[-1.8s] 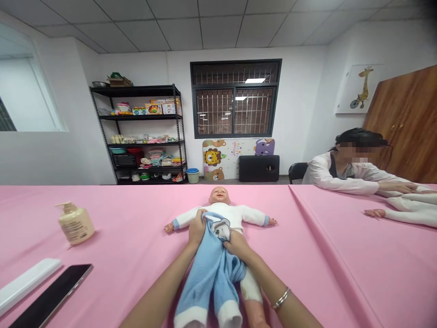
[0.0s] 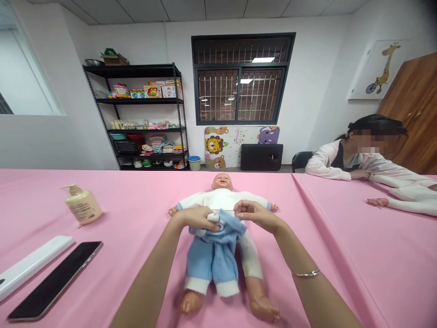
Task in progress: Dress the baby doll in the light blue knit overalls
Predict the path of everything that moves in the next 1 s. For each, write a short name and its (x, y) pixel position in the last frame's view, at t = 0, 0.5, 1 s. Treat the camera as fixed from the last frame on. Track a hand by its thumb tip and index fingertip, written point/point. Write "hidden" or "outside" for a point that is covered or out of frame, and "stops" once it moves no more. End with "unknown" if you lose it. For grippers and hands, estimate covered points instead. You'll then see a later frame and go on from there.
light blue knit overalls: (216, 248) (214, 255) (218, 268)
left hand: (218, 230)/(212, 230) (220, 248)/(230, 240) (221, 251)/(230, 261)
right hand: (235, 216)/(233, 212) (233, 210)/(231, 205) (233, 203)/(234, 196)

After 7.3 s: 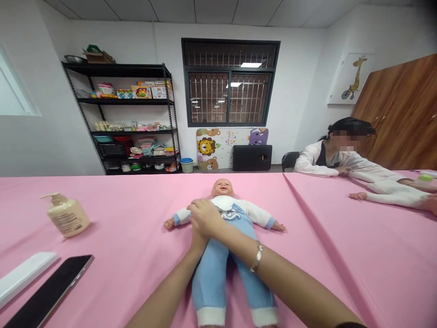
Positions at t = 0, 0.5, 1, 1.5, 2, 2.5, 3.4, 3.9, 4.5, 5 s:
right hand: (192, 218)/(189, 213) (211, 216)/(192, 207) (199, 189)/(198, 181) (198, 211)/(200, 209) (192, 191)/(194, 191) (208, 188)/(212, 185) (254, 224)/(252, 224) (271, 225)/(281, 213) (277, 220)/(293, 213) (273, 220)/(277, 210)

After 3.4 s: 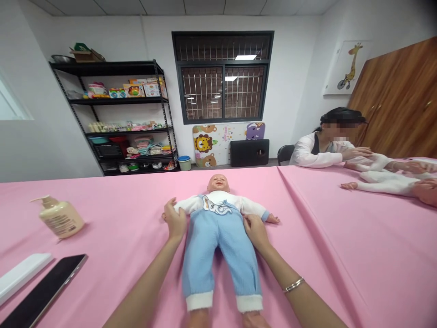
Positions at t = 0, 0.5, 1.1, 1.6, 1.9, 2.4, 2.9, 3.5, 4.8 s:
left hand: (180, 209)/(176, 199) (241, 222)/(240, 220) (239, 210)/(238, 202) (234, 208)/(238, 203) (229, 205)/(229, 197) (228, 202)/(226, 197) (231, 208)/(234, 204) (235, 209)/(231, 187) (239, 195)/(232, 184)
right hand: (245, 219)/(243, 219) (262, 219)/(272, 207) (268, 214)/(283, 206) (265, 214)/(269, 204) (263, 201)/(263, 193) (232, 199)/(228, 189) (236, 199)/(234, 200) (233, 194)/(236, 197) (239, 196)/(241, 188)

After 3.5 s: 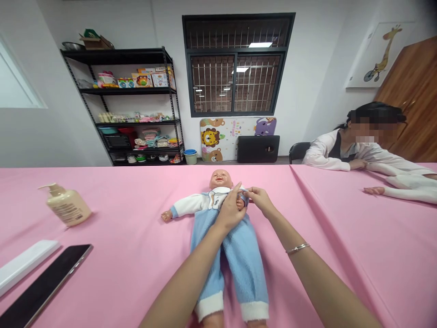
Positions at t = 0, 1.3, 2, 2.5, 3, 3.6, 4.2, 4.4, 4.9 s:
left hand: (245, 208)/(243, 184) (253, 195)/(244, 182) (192, 211)/(197, 203) (201, 213)/(203, 211) (208, 206)/(212, 205) (203, 195)/(203, 196) (208, 214)/(202, 224) (198, 211)/(195, 219) (216, 201)/(219, 201)
right hand: (244, 192)/(246, 195) (251, 195)/(252, 186) (256, 201)/(252, 205) (245, 203)/(242, 210) (245, 206)/(246, 216) (246, 212)/(245, 220) (245, 208)/(251, 212) (243, 207)/(253, 212) (240, 207)/(239, 192)

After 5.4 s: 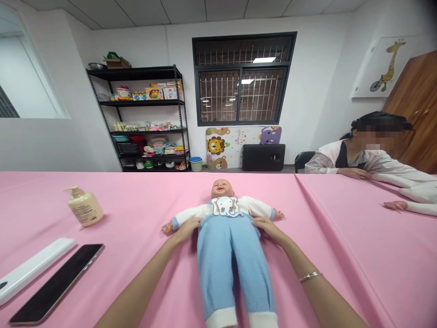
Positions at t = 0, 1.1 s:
left hand: (203, 224)/(202, 230) (197, 222)/(198, 216)
right hand: (251, 221)/(258, 231) (204, 315)/(206, 311)

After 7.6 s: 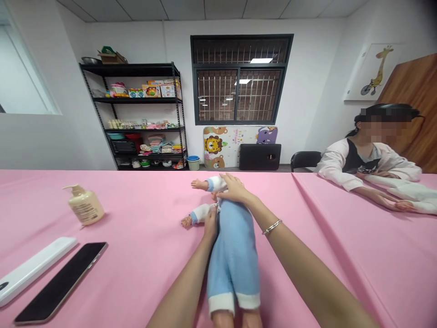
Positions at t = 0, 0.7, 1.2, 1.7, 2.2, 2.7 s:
left hand: (217, 206)/(222, 205) (205, 208)/(199, 201) (206, 211)/(205, 203) (198, 223)/(205, 214) (204, 223)/(208, 220) (208, 215)/(207, 215)
right hand: (218, 194)/(220, 174) (240, 195)/(244, 193) (258, 203)/(275, 208) (256, 219)/(252, 213) (251, 227)/(246, 224) (247, 222)/(244, 214)

